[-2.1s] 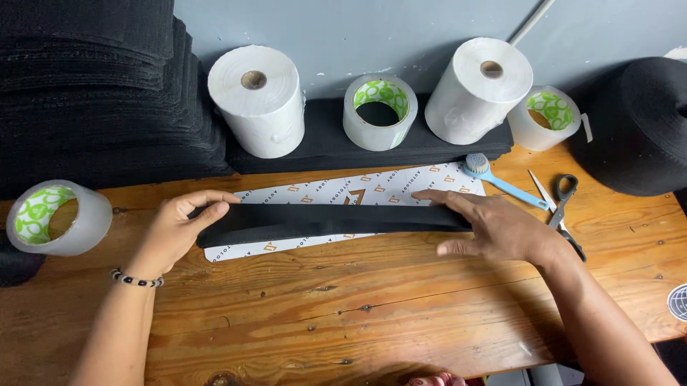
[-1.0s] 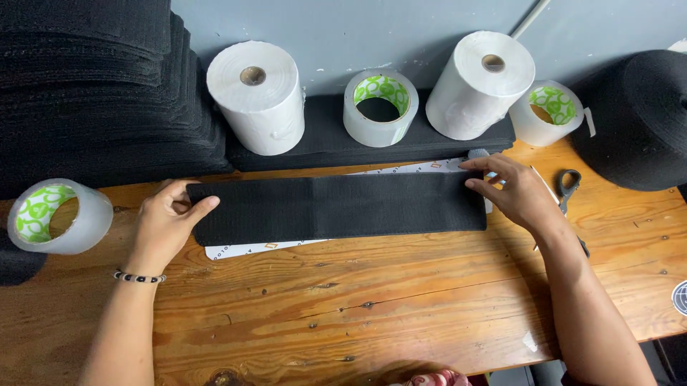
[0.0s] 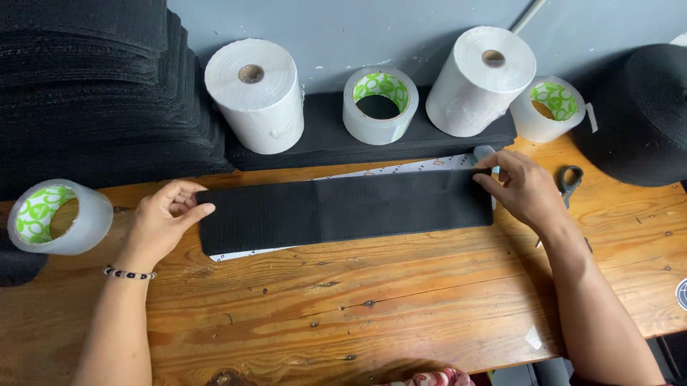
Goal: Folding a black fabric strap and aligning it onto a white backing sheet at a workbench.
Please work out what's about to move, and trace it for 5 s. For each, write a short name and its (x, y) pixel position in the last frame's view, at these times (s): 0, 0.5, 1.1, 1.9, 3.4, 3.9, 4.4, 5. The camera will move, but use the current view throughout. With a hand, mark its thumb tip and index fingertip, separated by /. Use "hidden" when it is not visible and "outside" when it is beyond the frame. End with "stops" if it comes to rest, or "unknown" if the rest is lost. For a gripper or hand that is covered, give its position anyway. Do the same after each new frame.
black fabric strap: (346, 208) (347, 207) (343, 229) stops
large white roll: (480, 83) (480, 83) (480, 83) (475, 83) (564, 251) (602, 276) stops
clear tape roll with green core: (379, 105) (379, 105) (379, 105) (379, 105) (379, 105) (379, 105) (377, 105) (363, 299)
left hand: (210, 208)/(204, 194) (207, 200)/(209, 188) (207, 199)/(210, 184) (215, 196)/(213, 180) (215, 199)/(214, 185) (216, 196)/(215, 183) (219, 195)/(211, 177) (217, 198)/(209, 176)
right hand: (479, 179)/(479, 172) (478, 169)/(475, 160) (486, 128)/(532, 59) (457, 107)/(486, 54) (584, 299)/(582, 253) (534, 255)/(540, 219) (385, 138)/(383, 110) (406, 318)/(387, 306)

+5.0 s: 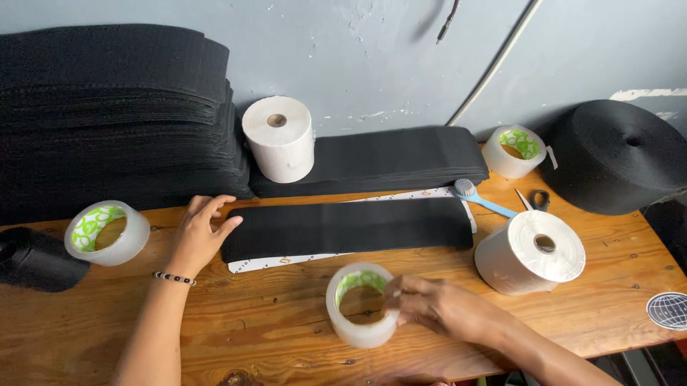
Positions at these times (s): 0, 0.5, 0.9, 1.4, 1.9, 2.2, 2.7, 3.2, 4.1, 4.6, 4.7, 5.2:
black fabric strap: (368, 154) (368, 154) (368, 154) (379, 168) (375, 197) (373, 199) (372, 196) (371, 197) (372, 166) (371, 168) (368, 166) (364, 164)
large white roll: (279, 139) (279, 139) (276, 137) (291, 156) (253, 197) (236, 267) (229, 308) (228, 334) stops
clear tape roll with green core: (363, 305) (389, 339) stops
left hand: (238, 221)/(233, 202) (293, 183)/(253, 139) (307, 154)/(257, 112) (312, 176)/(287, 156) (274, 235)/(233, 206) (249, 308)/(217, 274) (236, 353)/(204, 314) (153, 329)/(186, 293) (283, 201)/(296, 181) (278, 185)/(288, 180) (270, 183)/(283, 177) (269, 186)/(286, 177)
right hand: (400, 317)/(384, 308) (497, 263)/(486, 252) (493, 231)/(488, 211) (492, 229)/(488, 214) (422, 246)/(416, 220) (411, 243)/(406, 208) (401, 229)/(397, 185) (394, 224)/(392, 178) (419, 183)/(408, 168) (417, 183)/(412, 171) (428, 179)/(417, 163) (449, 175)/(437, 154)

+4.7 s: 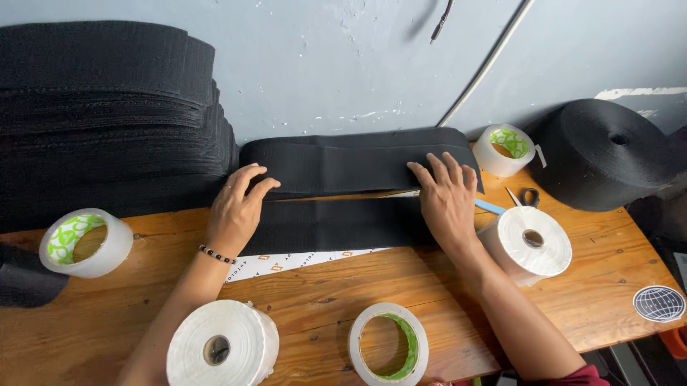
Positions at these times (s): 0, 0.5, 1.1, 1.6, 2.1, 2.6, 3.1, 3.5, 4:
black fabric strap: (337, 224) (337, 224) (337, 224) (337, 224) (337, 224) (342, 217) (353, 176) (353, 147) (356, 148)
black fabric strap: (363, 168) (359, 166) (358, 158) (360, 154) (359, 153) (359, 153) (359, 153) hidden hidden
left hand: (262, 186)/(276, 180) (261, 190)/(278, 181) (264, 189)/(282, 181) (263, 186)/(274, 180) (268, 190)/(275, 177) (290, 250)/(288, 222) (262, 212)/(287, 192) (248, 175)/(272, 162) (261, 182)/(276, 171)
right hand: (423, 181)/(412, 165) (444, 176)/(432, 155) (455, 172)/(439, 148) (433, 182)/(435, 157) (409, 190)/(402, 170) (384, 248)/(374, 223) (421, 189)/(411, 183) (473, 145)/(450, 137) (472, 154)/(457, 139)

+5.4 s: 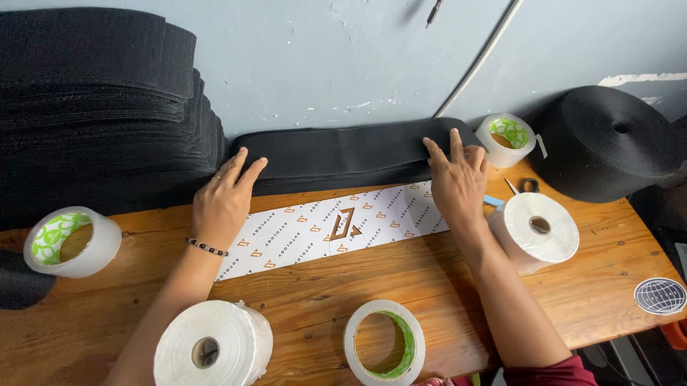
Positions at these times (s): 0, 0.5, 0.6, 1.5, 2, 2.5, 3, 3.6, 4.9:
large white roll: (532, 233) (532, 233) (532, 233) (532, 233) (532, 233) (532, 233) (532, 233) (532, 233) (441, 117)
left hand: (249, 177)/(264, 162) (264, 182)/(262, 165) (264, 180)/(260, 163) (259, 180)/(265, 154) (276, 186)/(274, 170) (271, 185)/(289, 165) (262, 185)/(290, 168) (255, 186)/(288, 167) (264, 187)/(289, 166)
right hand: (432, 160)/(427, 142) (415, 174)/(427, 145) (414, 174)/(426, 145) (417, 167)/(423, 145) (414, 169)/(422, 145) (413, 168)/(435, 145) (414, 178)/(434, 135) (505, 266)/(534, 215) (423, 125)/(452, 99)

